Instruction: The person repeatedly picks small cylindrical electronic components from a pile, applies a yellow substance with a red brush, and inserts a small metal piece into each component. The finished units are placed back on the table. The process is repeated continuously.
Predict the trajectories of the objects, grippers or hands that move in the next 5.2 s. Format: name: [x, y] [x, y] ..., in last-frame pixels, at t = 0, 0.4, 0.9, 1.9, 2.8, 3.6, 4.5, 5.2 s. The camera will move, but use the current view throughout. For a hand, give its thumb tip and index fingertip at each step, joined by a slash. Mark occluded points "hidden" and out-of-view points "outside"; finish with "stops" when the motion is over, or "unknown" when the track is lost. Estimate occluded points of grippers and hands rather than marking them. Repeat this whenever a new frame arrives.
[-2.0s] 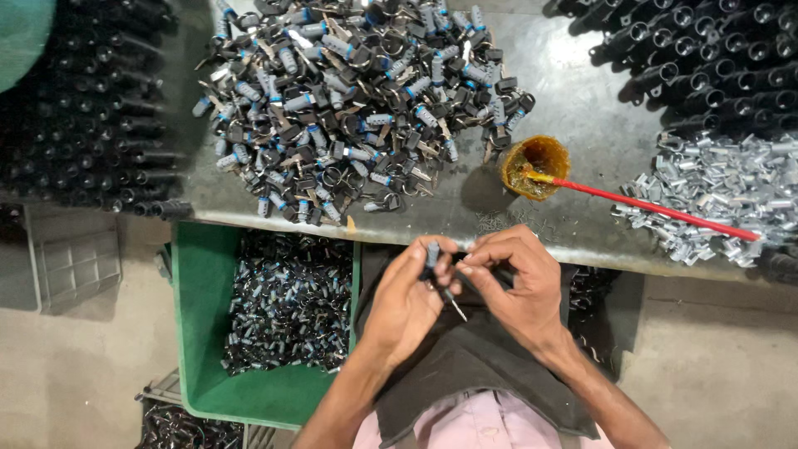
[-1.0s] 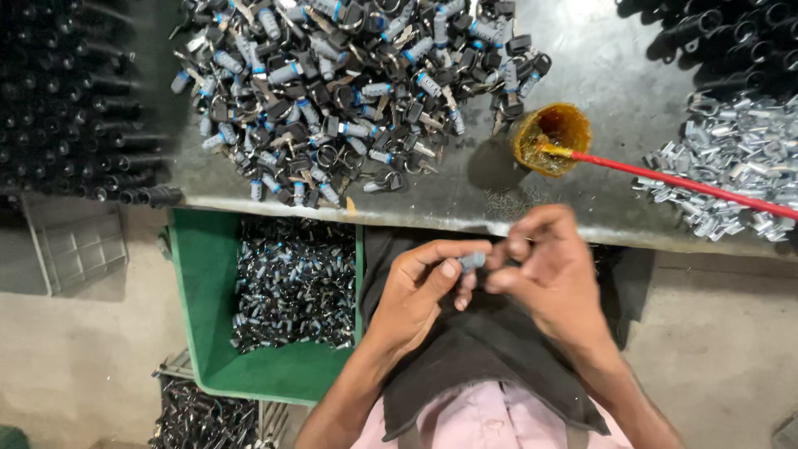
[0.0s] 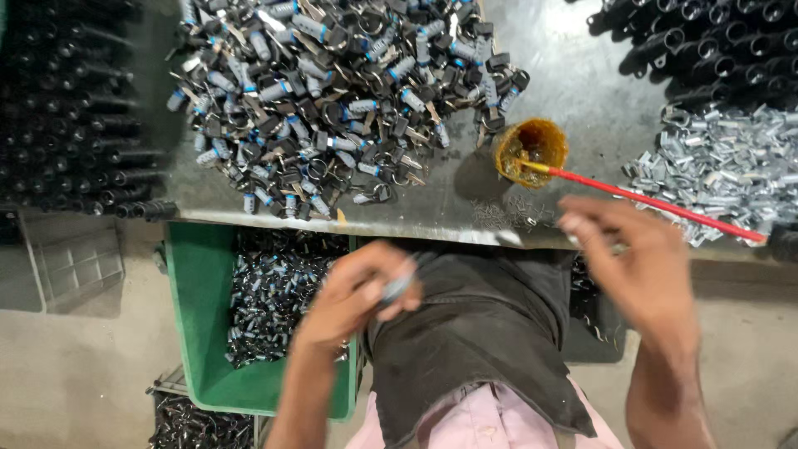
red-handled brush: [642, 200] [642, 200] [642, 200] [642, 200] [661, 187] [639, 190] stops
grey-blue lock cylinder with keys: [369, 197] [369, 197] [369, 197] [447, 249] [480, 198] hidden hidden hidden
grey-blue lock cylinder with keys: [373, 170] [373, 170] [373, 170] [373, 170] [373, 170] [373, 170] [442, 243] [468, 247]
left hand: [385, 274]/[414, 268] [351, 221]/[342, 206] [374, 212]/[358, 201] [439, 256]/[448, 240] [469, 198]/[478, 190] [337, 254]/[331, 243] [438, 247]/[456, 237] [457, 251]/[470, 244]
right hand: [572, 222]/[570, 204] [478, 256]/[475, 230] [480, 249]/[477, 238] [462, 262]/[470, 254] [640, 181]/[647, 173] [495, 263]/[488, 236] [487, 256]/[487, 249] [479, 256]/[487, 247]

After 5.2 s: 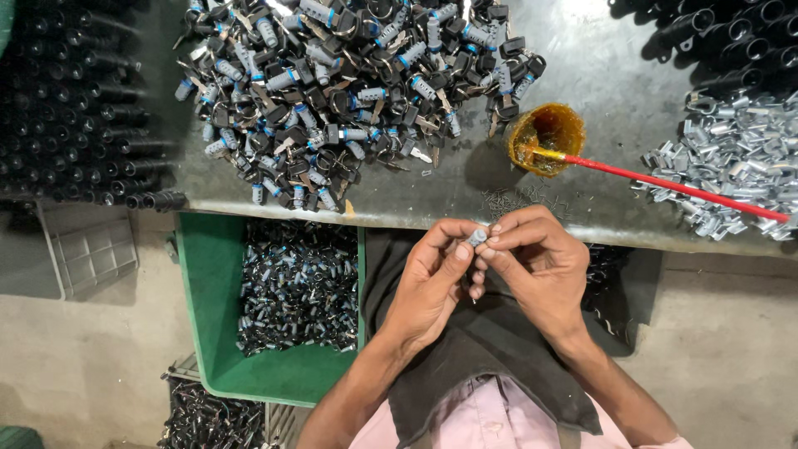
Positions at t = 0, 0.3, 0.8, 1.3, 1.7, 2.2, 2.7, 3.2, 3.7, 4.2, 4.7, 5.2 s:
red-handled brush: [658, 182] [658, 182] [658, 182] [674, 203] [685, 185] [597, 221] [653, 192] stops
grey-blue lock cylinder with keys: [476, 241] [475, 241] [483, 246] [488, 183] [453, 213] [433, 223] [365, 326] hidden hidden hidden hidden hidden
grey-blue lock cylinder with keys: hidden hidden hidden hidden hidden hidden hidden hidden [393, 163] [393, 226] [449, 240] [459, 247]
left hand: [465, 246]/[478, 238] [463, 245]/[477, 237] [469, 258]/[486, 241] [472, 185]/[483, 181] [431, 216]/[450, 202] [415, 226]/[422, 221] [360, 327]/[382, 308] [355, 143]/[349, 116] [408, 154]/[406, 138] [389, 236]/[396, 217] [436, 249]/[450, 229] [444, 244]/[470, 233]
right hand: [488, 250]/[496, 242] [486, 251]/[496, 245] [540, 244]/[546, 203] [668, 196]/[666, 194] [686, 177]/[687, 180] [604, 221]/[596, 218] [554, 244]/[553, 217] [481, 249]/[470, 224] [491, 240]/[490, 231] [492, 251]/[502, 247] [462, 250]/[471, 243] [474, 252]/[483, 246]

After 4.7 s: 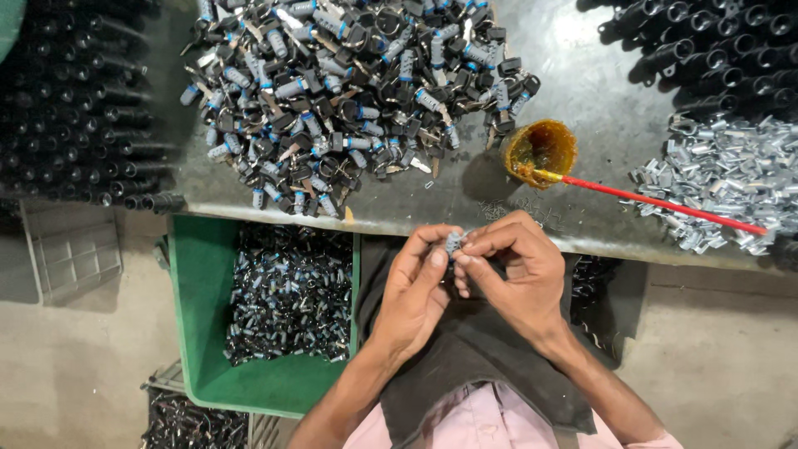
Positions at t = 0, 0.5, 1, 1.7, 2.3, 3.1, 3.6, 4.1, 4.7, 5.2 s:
grey-blue lock cylinder with keys: [454, 246] [463, 252] [471, 261] [495, 191] hidden hidden hidden hidden hidden hidden
grey-blue lock cylinder with keys: hidden hidden hidden hidden hidden [444, 225] [453, 234] [463, 248] [431, 238] [459, 248]
grey-blue lock cylinder with keys: hidden hidden hidden hidden hidden [459, 262] [470, 247] [449, 218] [422, 182] [422, 182]
left hand: [441, 254]/[454, 235] [448, 249]/[474, 239] [459, 255]/[483, 252] [476, 196]/[489, 190] [379, 242]/[380, 222] [430, 220]/[450, 214] [438, 231]/[452, 225] [473, 262]/[479, 234] [434, 240]/[452, 211] [447, 255]/[460, 241]
right hand: [466, 256]/[475, 249] [478, 258]/[487, 252] [486, 273]/[509, 246] [642, 207]/[637, 203] [558, 246]/[554, 225] [491, 256]/[499, 249] [481, 262]/[490, 256] [490, 255]/[495, 248] [476, 272]/[483, 266] [470, 260]/[478, 253]

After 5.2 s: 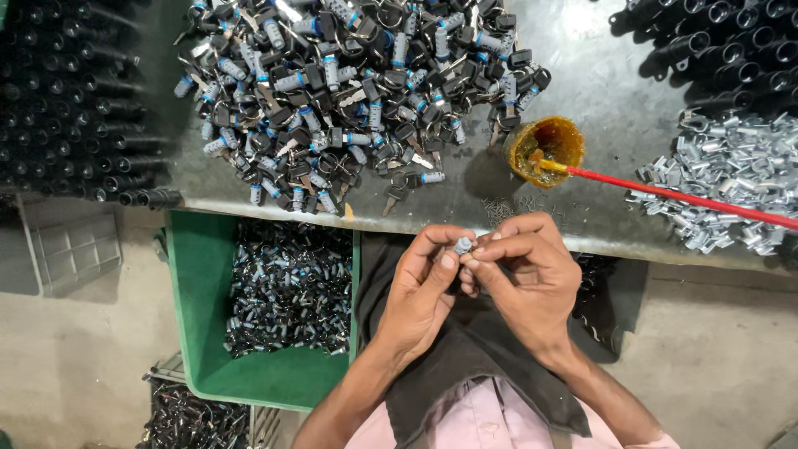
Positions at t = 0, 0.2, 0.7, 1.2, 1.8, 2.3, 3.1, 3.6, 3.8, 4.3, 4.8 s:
grey-blue lock cylinder with keys: [463, 247] [463, 248] [472, 252] [486, 216] [491, 202] hidden hidden hidden hidden hidden hidden
grey-blue lock cylinder with keys: [425, 178] [425, 178] [425, 178] [425, 178] [425, 178] [425, 178] [441, 247] [460, 205] [455, 227] [458, 242] [472, 246]
left hand: [450, 254]/[463, 240] [452, 255]/[465, 241] [458, 260]/[474, 247] [472, 228]/[477, 213] [473, 208]/[484, 197] [392, 247]/[389, 231] [470, 252]/[470, 250] [469, 205]/[454, 199] [456, 229]/[474, 214] [442, 232]/[469, 226] [456, 235]/[489, 236]
right hand: [474, 259]/[482, 253] [476, 261]/[485, 254] [480, 264]/[491, 259] [632, 191]/[643, 178] [669, 197]/[669, 190] [490, 242]/[489, 214] [481, 261]/[488, 249] [491, 233]/[498, 225] [485, 239]/[497, 232] [471, 249]/[483, 240] [487, 254]/[497, 246]

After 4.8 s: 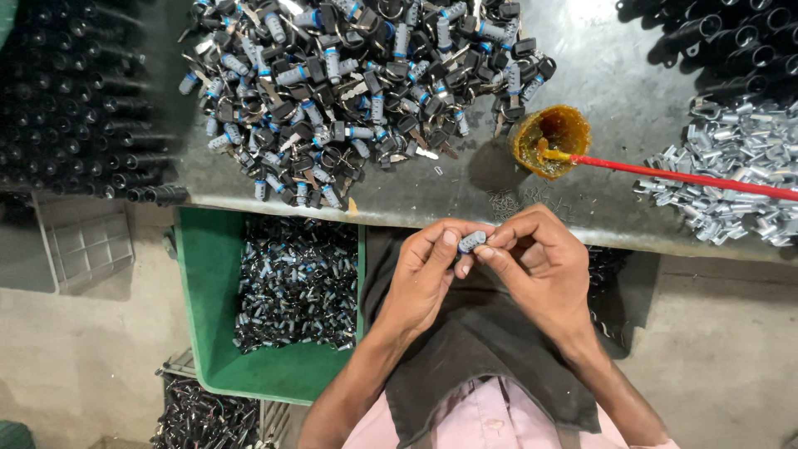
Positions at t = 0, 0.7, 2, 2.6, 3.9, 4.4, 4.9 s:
red-handled brush: [673, 176] [673, 176] [673, 176] [673, 176] [673, 176] [673, 176] [671, 206]
grey-blue lock cylinder with keys: [469, 243] [474, 260] hidden hidden hidden hidden hidden
grey-blue lock cylinder with keys: hidden hidden hidden [408, 230] [471, 241] [479, 238] [492, 184]
left hand: [452, 232]/[486, 232] [466, 239]/[499, 250] [379, 121]/[352, 113] [388, 210]/[411, 207] [456, 243]/[471, 233] [462, 245]/[477, 226] [470, 190]/[485, 186]
right hand: [484, 250]/[493, 242] [494, 266]/[524, 227] [448, 218]/[445, 189] [466, 247]/[470, 237] [485, 249]/[498, 242] [547, 240]/[576, 193] [653, 197]/[649, 199]

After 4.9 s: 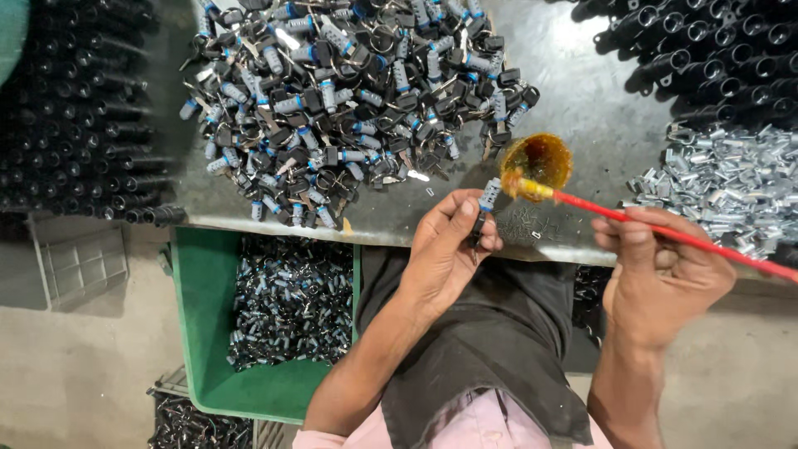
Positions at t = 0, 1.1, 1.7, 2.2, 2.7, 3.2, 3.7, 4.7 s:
red-handled brush: [655, 229] [663, 201] [663, 201] [663, 201] [663, 201] [653, 225] [662, 194] [662, 194]
grey-blue lock cylinder with keys: hidden [359, 196] [432, 247] [471, 262] [477, 273] [485, 204] hidden hidden
left hand: [466, 208]/[480, 203] [349, 185]/[379, 180] [428, 248]/[443, 235] [460, 271]/[470, 257] [463, 279]/[480, 262] [466, 210]/[479, 204] [435, 206]/[431, 195] [384, 228]/[405, 251]
right hand: [640, 217]/[637, 219] [472, 240]/[474, 213] [468, 261]/[470, 226] [481, 272]/[489, 267] [521, 279]/[550, 220] [628, 214]/[626, 206] [594, 211]/[590, 190] [450, 257]/[442, 242]

